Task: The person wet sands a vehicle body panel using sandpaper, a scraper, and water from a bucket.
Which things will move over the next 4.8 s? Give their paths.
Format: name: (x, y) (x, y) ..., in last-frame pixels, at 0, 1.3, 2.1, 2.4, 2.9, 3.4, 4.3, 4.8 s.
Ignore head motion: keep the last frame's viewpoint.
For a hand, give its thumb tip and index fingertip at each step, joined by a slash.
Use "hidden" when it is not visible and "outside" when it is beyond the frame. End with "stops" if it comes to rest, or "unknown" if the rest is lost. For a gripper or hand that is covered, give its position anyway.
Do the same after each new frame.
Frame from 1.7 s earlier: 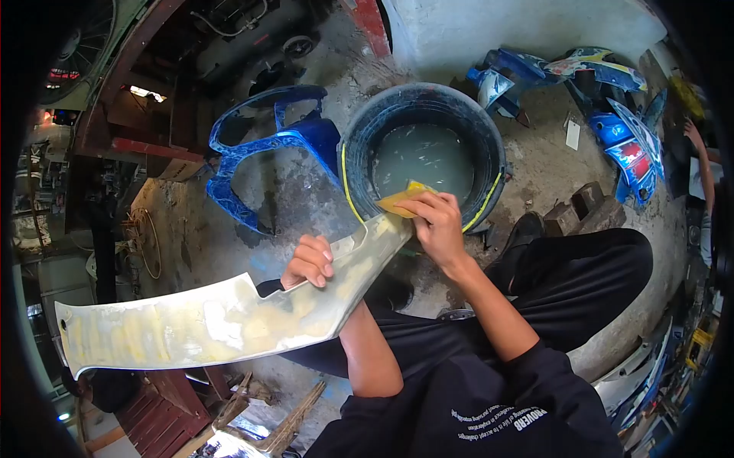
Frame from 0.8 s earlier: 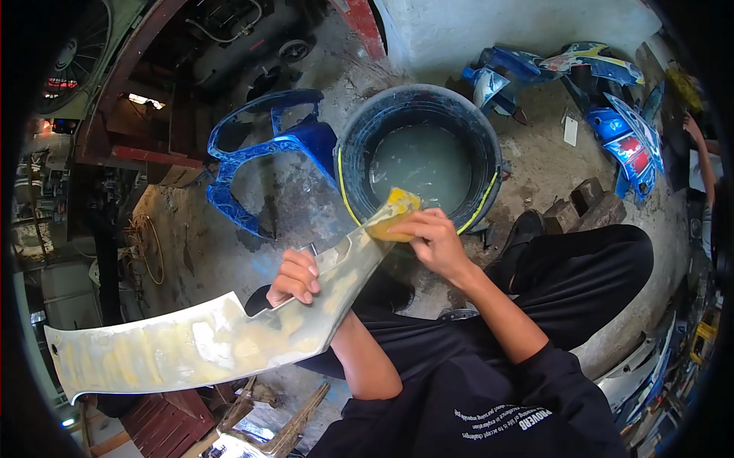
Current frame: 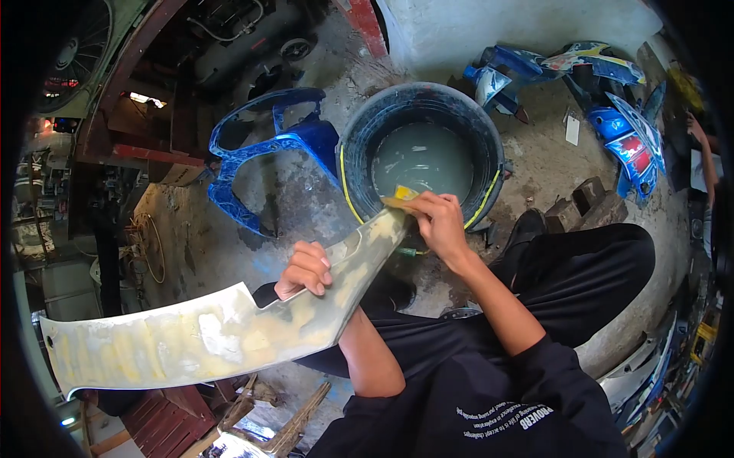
folded yellow-backed grey sandpaper: (403, 205) (396, 211) (388, 220) (391, 208) (398, 216) (403, 212) (379, 240) (392, 211)
left hand: (308, 293)/(319, 292) (299, 298)/(315, 290) (298, 295)/(316, 290) (293, 294)/(314, 291) (286, 296)/(307, 295) (292, 295)/(311, 296) (299, 297)/(314, 293) (307, 294)/(318, 295)
right hand: (416, 212)/(406, 205) (417, 221)/(403, 212) (412, 228)/(399, 222) (409, 218)/(396, 209) (415, 222)/(402, 214) (420, 223)/(407, 215) (405, 247)/(388, 241) (410, 223)/(397, 215)

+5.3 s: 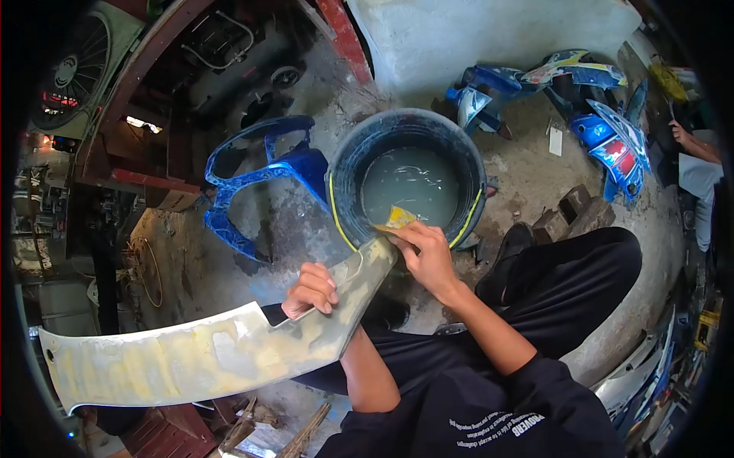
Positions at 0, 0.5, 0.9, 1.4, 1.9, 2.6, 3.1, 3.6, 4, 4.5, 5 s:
long cream-and-grey body panel: (248, 350) (249, 348) (249, 349) (249, 349) (260, 353) (258, 358) (256, 364) (255, 369) (264, 356) (266, 358) (266, 352)
folded yellow-backed grey sandpaper: (392, 231) (389, 240) (386, 245) (383, 250) (381, 232) (373, 248) (373, 256) (378, 242) (378, 219) (395, 212) (392, 228)
left hand: (319, 316)/(329, 305) (313, 310)/(326, 312) (314, 306)/(322, 308) (322, 309)/(330, 305) (348, 310)/(344, 302) (331, 309)/(337, 307) (325, 320)/(325, 316) (325, 321)/(325, 316) (340, 316)/(340, 308) (351, 319)/(351, 308) (351, 317)/(351, 304)
right hand: (401, 240)/(394, 232) (410, 252)/(391, 235) (408, 255)/(386, 241) (393, 269)/(378, 255) (382, 244)/(373, 220) (375, 263)/(363, 235) (376, 271)/(363, 240) (373, 256)/(362, 243) (382, 234)/(371, 246) (395, 224)/(394, 217) (393, 236)/(383, 241)

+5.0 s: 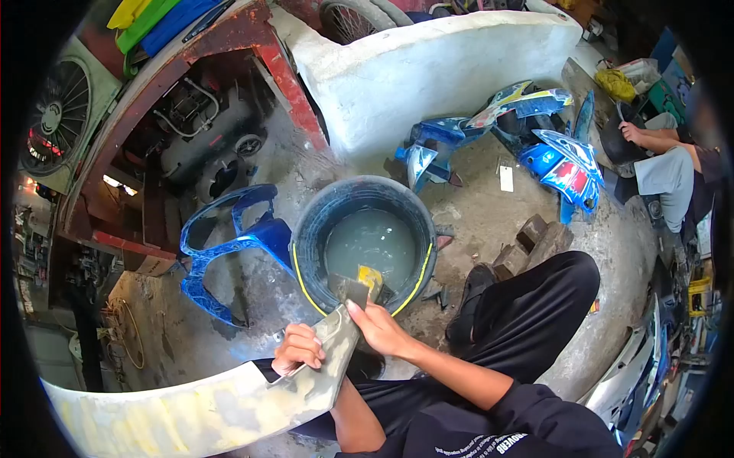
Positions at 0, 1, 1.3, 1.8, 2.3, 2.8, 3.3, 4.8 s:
folded yellow-backed grey sandpaper: (350, 291) (349, 288) (349, 294) (355, 277) (350, 280) (357, 277) (345, 282) (336, 276)
right hand: (351, 299)/(344, 303) (349, 298)/(341, 312) (348, 303)/(338, 316) (352, 283)/(353, 303) (352, 290)/(350, 308) (356, 288)/(359, 306) (348, 290)/(351, 307) (343, 283)/(336, 300)

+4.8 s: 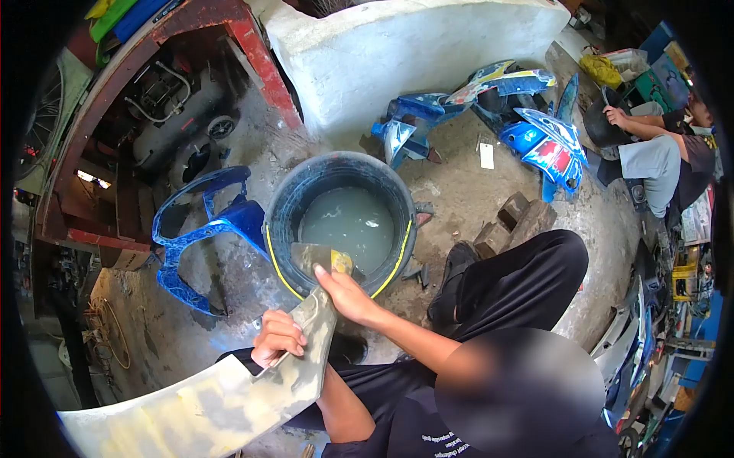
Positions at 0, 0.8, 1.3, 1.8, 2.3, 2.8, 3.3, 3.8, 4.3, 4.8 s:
long cream-and-grey body panel: (239, 403) (238, 395) (238, 390) (230, 391) (232, 391) (228, 395) (224, 404) (218, 413) stops
folded yellow-backed grey sandpaper: (312, 258) (314, 263) (324, 250) (317, 270) (323, 260) (328, 284) (326, 296) (323, 278) (329, 261) (323, 278)
left hand: (306, 358)/(300, 346) (303, 353)/(301, 342) (304, 349)/(299, 336) (297, 350)/(296, 338) (291, 350)/(295, 337) (287, 354)/(291, 338) (278, 359)/(284, 347) (261, 370)/(270, 370) stops
right hand: (320, 265)/(313, 283) (323, 270)/(316, 285) (325, 257)/(317, 279) (320, 281)/(319, 298) (327, 273)/(332, 295) (327, 293)/(330, 311) (328, 313)/(322, 301) (323, 293)/(322, 271) (331, 274)/(336, 261) (325, 289)/(323, 275)

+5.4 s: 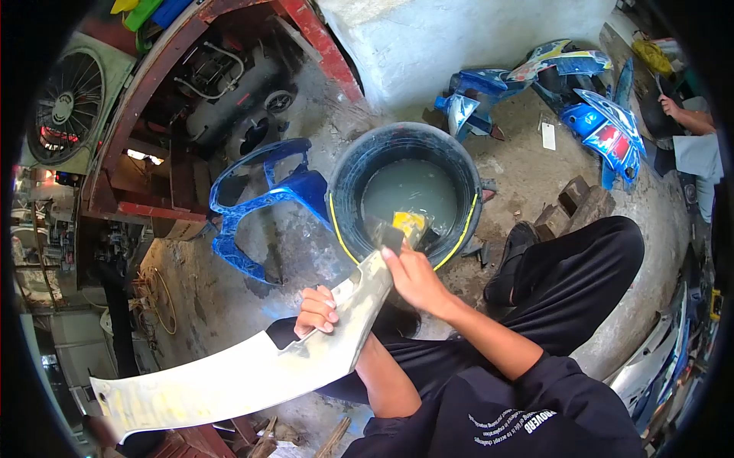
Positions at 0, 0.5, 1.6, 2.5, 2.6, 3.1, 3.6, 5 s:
long cream-and-grey body panel: (270, 370) (269, 369) (269, 369) (283, 330) (277, 329) (266, 280) (255, 270) (280, 295)
folded yellow-backed grey sandpaper: (387, 237) (394, 242) (380, 251) (402, 229) (399, 226) (403, 204) (415, 193) (389, 206)
left hand: (322, 329)/(331, 328) (323, 331)/(334, 326) (330, 324)/(336, 314) (339, 303)/(356, 302) (324, 302)/(343, 305) (323, 255)/(339, 271) (294, 237)/(314, 255) (316, 261)/(330, 277)
right hand: (386, 250)/(387, 263) (395, 258)/(391, 261) (385, 262)/(386, 274) (407, 240)/(409, 263) (406, 240)/(409, 261) (401, 211)/(397, 236) (409, 187)/(408, 197) (387, 208)/(388, 215)

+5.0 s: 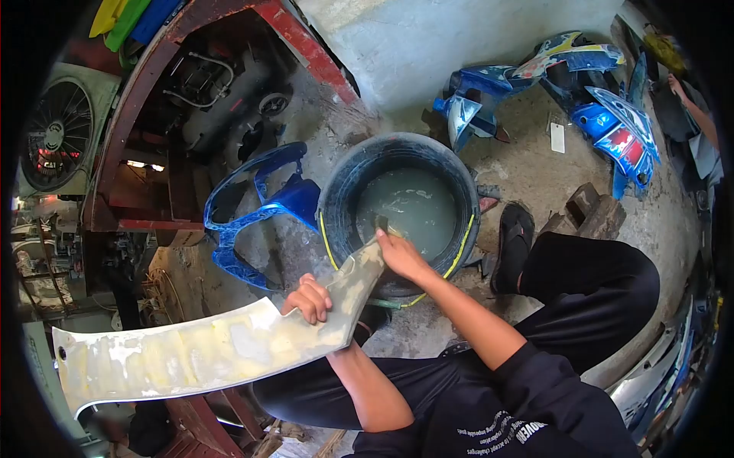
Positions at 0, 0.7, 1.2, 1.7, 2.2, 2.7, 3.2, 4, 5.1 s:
folded yellow-backed grey sandpaper: (381, 226) (369, 250) (366, 253) (368, 249) (355, 295) (364, 272) (357, 299) (337, 303) (345, 298)
left hand: (294, 305)/(310, 318) (303, 310)/(314, 326) (298, 311)/(312, 329) (294, 313)/(309, 326) (293, 317)/(306, 324) (283, 316)/(299, 324) (288, 316)/(306, 318) (306, 318)/(302, 300) (311, 321)/(299, 295)
right hand: (377, 230)/(380, 233) (371, 261)/(379, 281) (371, 261)/(379, 278) (372, 260)/(381, 275) (356, 313)/(348, 310) (371, 292)/(366, 285) (363, 314)/(353, 303) (350, 319)/(333, 305) (351, 314)/(348, 307)

